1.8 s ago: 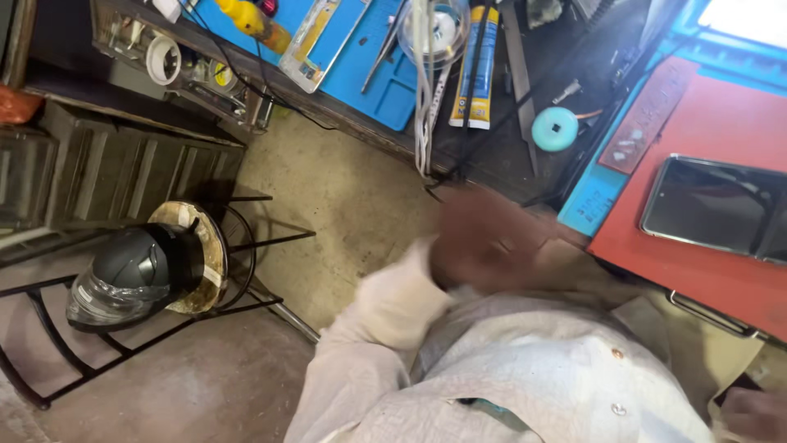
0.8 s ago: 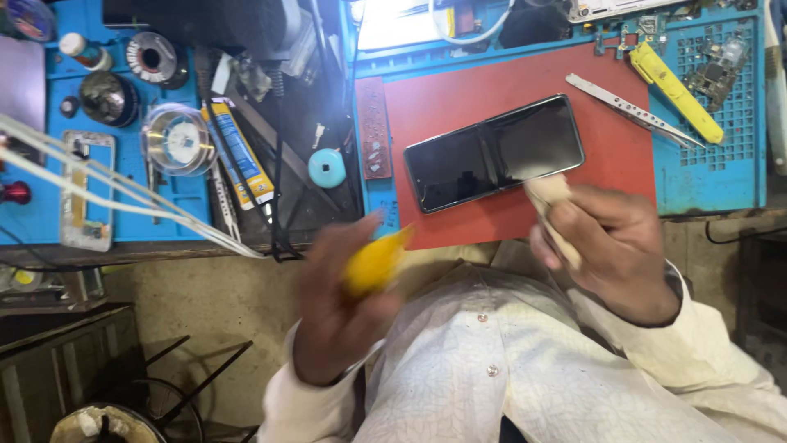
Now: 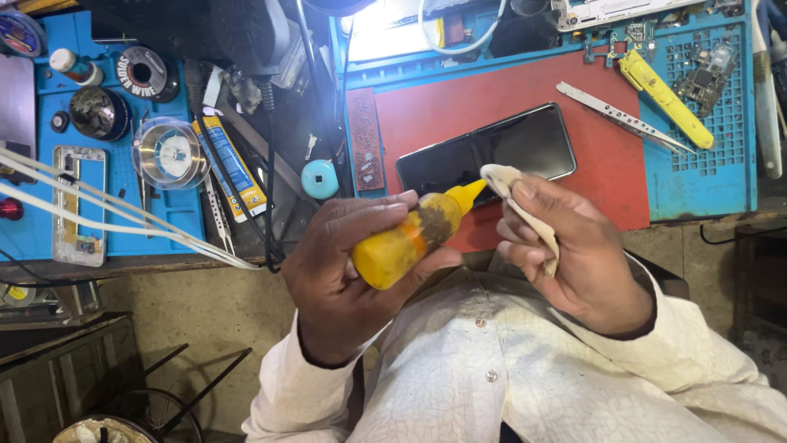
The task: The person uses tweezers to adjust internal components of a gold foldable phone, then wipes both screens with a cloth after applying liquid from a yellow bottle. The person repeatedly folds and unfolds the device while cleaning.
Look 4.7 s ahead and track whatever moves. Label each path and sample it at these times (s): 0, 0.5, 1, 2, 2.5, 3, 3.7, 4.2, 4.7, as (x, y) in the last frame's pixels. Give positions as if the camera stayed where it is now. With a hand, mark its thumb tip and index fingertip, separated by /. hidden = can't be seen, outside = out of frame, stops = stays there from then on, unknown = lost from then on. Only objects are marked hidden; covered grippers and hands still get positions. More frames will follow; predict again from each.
yellow squeeze bottle: (412, 236) (449, 224) (482, 223) (326, 201) (75, 177) hidden hidden hidden hidden
small off-white cloth: (519, 201) (567, 188) (601, 186) hidden hidden (677, 126) (735, 83) outside outside
foldable phone with black screen: (486, 156) (486, 156) (486, 156) (486, 156) (486, 156) (486, 156) (598, 175) (600, 179) (624, 174)
left hand: (453, 260)/(399, 200) (505, 245)/(454, 192) (546, 245)/(497, 195) (342, 232)/(300, 207) (95, 170)/(38, 171) unknown
right hand: (530, 189)/(499, 182) (577, 170)/(542, 170) (608, 169)/(572, 167) (617, 130)/(602, 114) (651, 106)/(651, 96) (701, 155)/(693, 127) (774, 123)/(756, 74) outside outside

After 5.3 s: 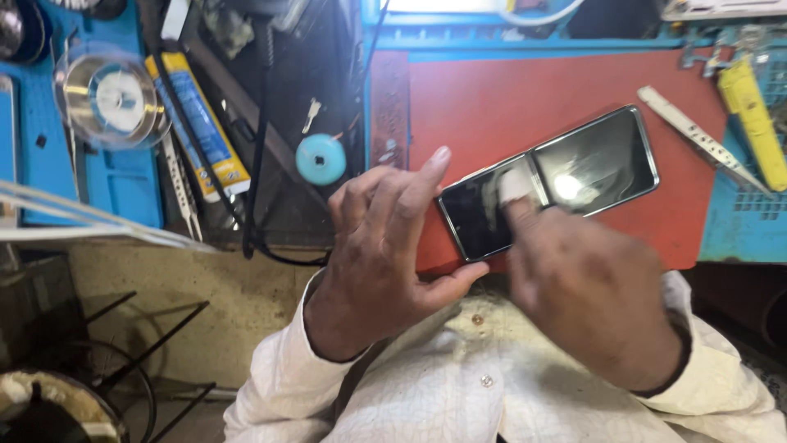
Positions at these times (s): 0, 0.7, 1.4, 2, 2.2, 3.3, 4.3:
small off-white cloth: (514, 187) (557, 210) (572, 211) (605, 203) (622, 222) (672, 256) (784, 211)
foldable phone with black screen: (546, 185) (626, 183) (677, 183) (713, 182) (723, 182) (738, 183) outside
left hand: (473, 275)/(436, 156) (546, 274)/(528, 153) (575, 273)/(564, 144) (603, 277)/(597, 141) (602, 277)/(606, 150) (643, 267)/(662, 152) (697, 248)/(734, 107)
right hand: (516, 246)/(508, 205) (561, 253)/(553, 218) (596, 279)/(589, 249) (627, 269)/(620, 240) (632, 279)/(620, 244) (703, 281)/(696, 238) outside/(784, 212)

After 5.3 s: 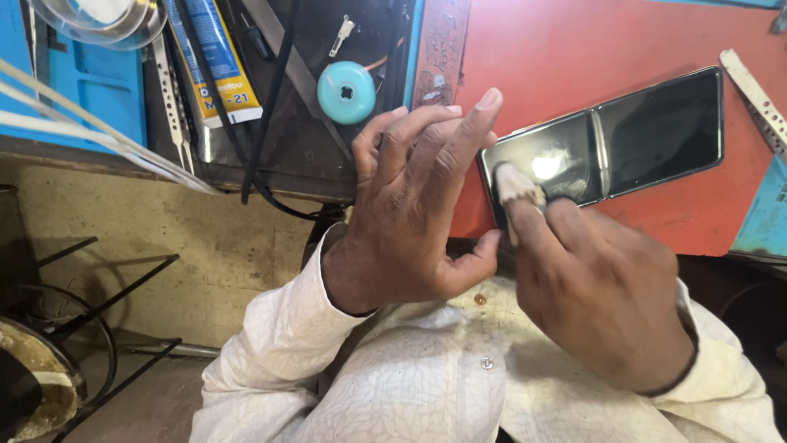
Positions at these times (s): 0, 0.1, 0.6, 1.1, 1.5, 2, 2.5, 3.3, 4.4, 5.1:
small off-white cloth: (516, 186) (521, 220) (486, 171) (566, 126) (646, 91) (568, 199) (559, 113) (607, 153) (599, 171) (703, 138)
foldable phone with black screen: (600, 151) (606, 151) (599, 155) (573, 150) (561, 144) (573, 135) (570, 133) (549, 135) (579, 129) (576, 124)
left hand: (491, 235)/(488, 100) (496, 233)/(492, 97) (485, 238)/(471, 97) (473, 226)/(452, 90) (470, 222)/(450, 93) (475, 219)/(446, 94) (474, 215)/(443, 85) (454, 212)/(425, 107) (489, 209)/(466, 97) (489, 206)/(466, 94)
right hand: (526, 250)/(515, 220) (525, 248)/(515, 218) (517, 245)/(504, 195) (587, 193)/(574, 135) (614, 168)/(604, 129) (579, 239)/(564, 180) (556, 198)/(550, 138) (624, 196)/(619, 165) (628, 215)/(616, 173) (647, 206)/(644, 150)

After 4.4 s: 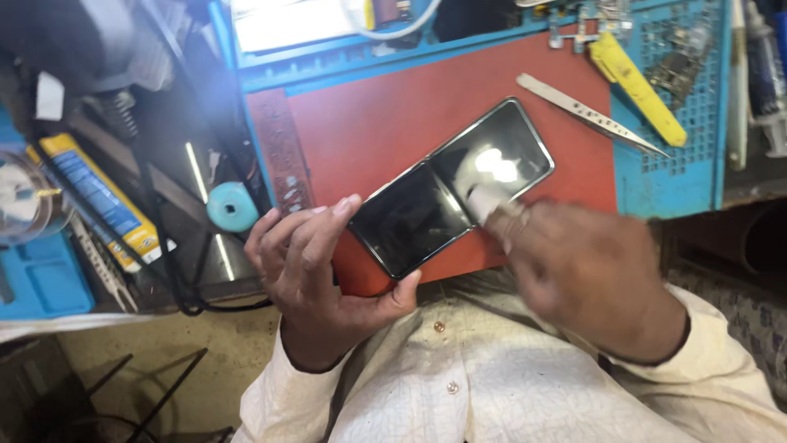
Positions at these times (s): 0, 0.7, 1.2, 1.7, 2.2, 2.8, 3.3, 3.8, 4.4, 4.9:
small off-white cloth: (492, 204) (551, 162) (482, 212) (545, 147) (511, 183) (515, 134) (443, 150) (517, 93) (407, 184) (427, 195)
foldable phone with black screen: (450, 190) (446, 186) (450, 182) (448, 180) (465, 174) (470, 172) (479, 163) (474, 164) (486, 161) (504, 164)
left hand: (413, 264)/(349, 203) (411, 262)/(349, 202) (416, 257)/(354, 200) (415, 254)/(345, 201) (427, 252)/(356, 200) (434, 248)/(365, 195) (439, 243)/(372, 182) (430, 245)/(364, 180) (432, 262)/(327, 171) (448, 263)/(345, 166)
right hand: (527, 232)/(503, 204) (535, 222)/(512, 184) (523, 239)/(498, 204) (535, 204)/(521, 170) (535, 212)/(517, 170) (526, 193)/(507, 162) (485, 182)/(459, 146) (495, 146)/(488, 139) (443, 230)/(413, 197) (463, 239)/(435, 216)

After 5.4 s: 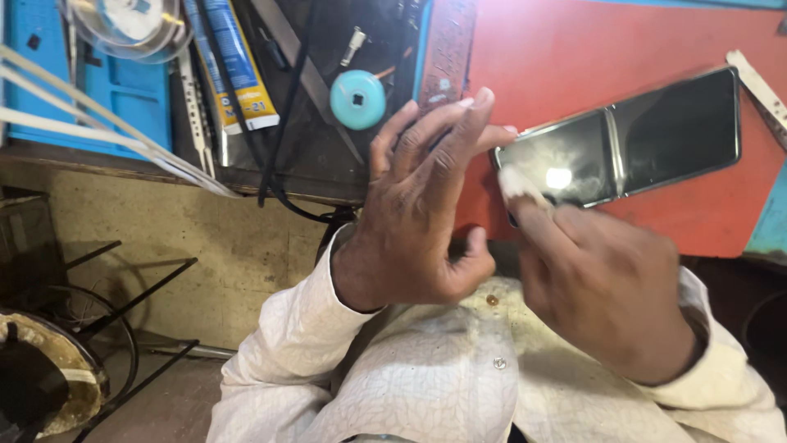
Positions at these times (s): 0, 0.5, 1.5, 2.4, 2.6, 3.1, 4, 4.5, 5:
small off-white cloth: (520, 187) (527, 231) (657, 195) (589, 364) (551, 336) (551, 295) (575, 306) (588, 319) (576, 302)
foldable phone with black screen: (615, 149) (605, 155) (577, 156) (616, 130) stops
left hand: (468, 236)/(476, 96) (480, 231)/(492, 106) (524, 220)/(509, 107) (601, 410)/(641, 332) (577, 382)/(556, 342) (531, 319)/(521, 261) (535, 343)/(540, 309) (552, 319)/(577, 285) (552, 314)/(587, 278)
right hand: (525, 238)/(513, 200) (548, 274)/(539, 236) (652, 232)/(645, 205) (583, 361)/(550, 351) (582, 349)/(545, 337) (589, 283)/(562, 267) (613, 333)/(615, 309) (637, 340)/(636, 300) (583, 312)/(597, 292)

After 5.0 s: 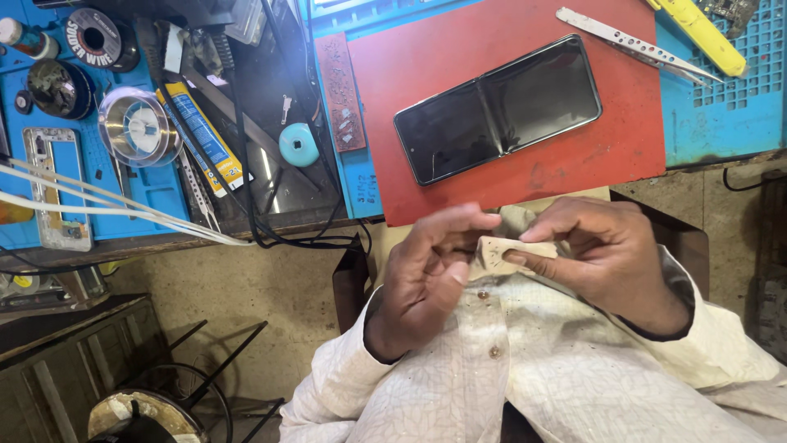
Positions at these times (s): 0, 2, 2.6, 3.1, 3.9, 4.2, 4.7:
yellow squeeze bottle: (12, 210) (29, 265) (489, 259) (478, 300) (499, 295) (511, 290) (515, 283)
small off-white cloth: (510, 256) (668, 298) (610, 231) (562, 232) (578, 210) stops
left hand: (471, 267)/(479, 227) (8, 279)/outside (517, 291)/(506, 210) (533, 346)/(471, 267) (552, 337)/(497, 259) (571, 332)/(513, 253) (578, 327)/(517, 248)
right hand: (521, 264)/(524, 243) (672, 293)/(640, 290) (619, 227)/(613, 209) (583, 229)/(557, 211) (598, 210)/(578, 191) stops

